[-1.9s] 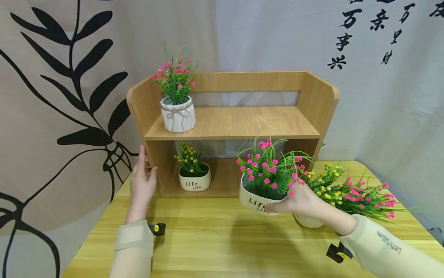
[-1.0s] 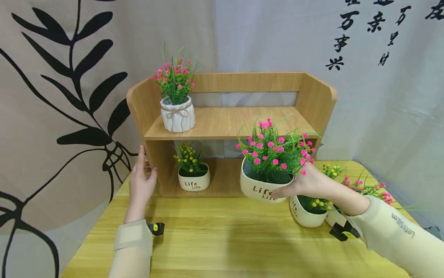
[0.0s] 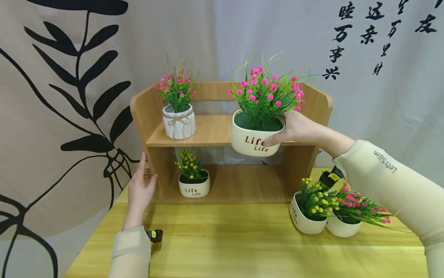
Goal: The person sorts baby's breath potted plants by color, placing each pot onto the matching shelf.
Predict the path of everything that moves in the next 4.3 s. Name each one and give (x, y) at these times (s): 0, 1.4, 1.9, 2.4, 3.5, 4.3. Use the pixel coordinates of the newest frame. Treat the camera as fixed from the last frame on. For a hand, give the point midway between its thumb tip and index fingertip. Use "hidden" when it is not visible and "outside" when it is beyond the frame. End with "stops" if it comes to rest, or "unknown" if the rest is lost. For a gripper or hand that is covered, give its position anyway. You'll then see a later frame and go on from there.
pink flowers in cream Life pot: (259, 120) (234, 116) (234, 117) (233, 113) (232, 110) (232, 110)
right hand: (258, 128) (235, 120) (233, 123) (235, 115) (236, 112) (245, 109)

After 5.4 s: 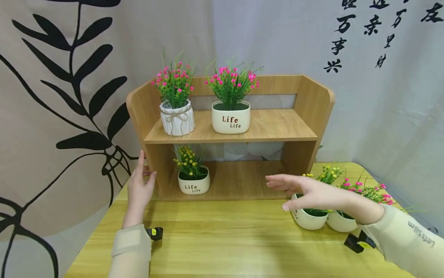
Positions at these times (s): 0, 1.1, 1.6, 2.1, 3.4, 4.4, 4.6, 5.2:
yellow flowers in cream Life pot: (312, 207) (312, 207) (312, 207) (312, 201) (305, 209) (270, 222) (263, 222) (249, 210)
right hand: (269, 190) (315, 222) (311, 215) (305, 208) (299, 215) (265, 232) (259, 234) (248, 222)

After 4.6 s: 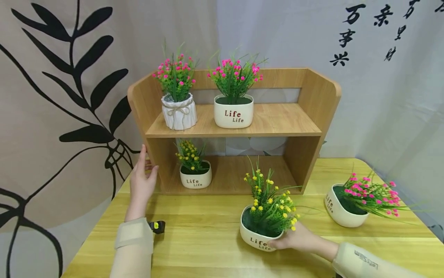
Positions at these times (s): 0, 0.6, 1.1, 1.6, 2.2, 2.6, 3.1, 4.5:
yellow flowers in cream Life pot: (265, 218) (251, 206) (251, 194) (248, 184) (246, 177) (244, 174) (245, 170) (245, 167)
right hand: (261, 229) (250, 217) (249, 201) (246, 190) (244, 185) (242, 183) (246, 183) (247, 176)

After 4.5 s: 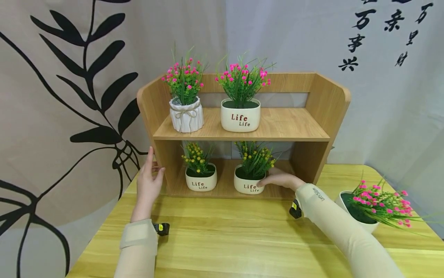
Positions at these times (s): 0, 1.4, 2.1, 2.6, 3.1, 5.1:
right hand: (252, 180) (273, 175) (323, 166) (348, 164) (412, 157) unknown

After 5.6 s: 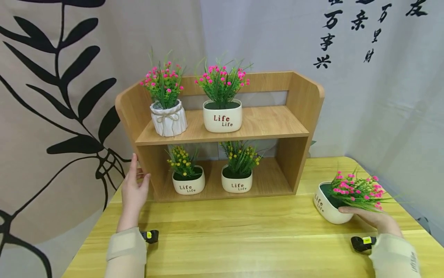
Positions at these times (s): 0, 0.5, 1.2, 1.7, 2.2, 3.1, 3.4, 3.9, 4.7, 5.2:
leaning pink flowers in cream Life pot: (342, 195) (342, 193) (345, 191) (348, 187) (352, 167) (343, 165) (334, 155) (305, 144) (284, 117) (282, 113)

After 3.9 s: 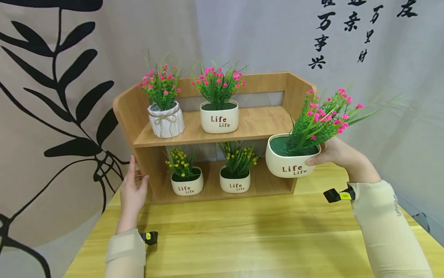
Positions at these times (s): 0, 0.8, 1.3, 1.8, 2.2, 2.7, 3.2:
leaning pink flowers in cream Life pot: (300, 144) (280, 117) (278, 114) (277, 111) (276, 108) (274, 104) (273, 102)
right hand: (296, 146) (275, 117) (274, 118) (276, 112) (274, 112) (274, 105) (274, 103)

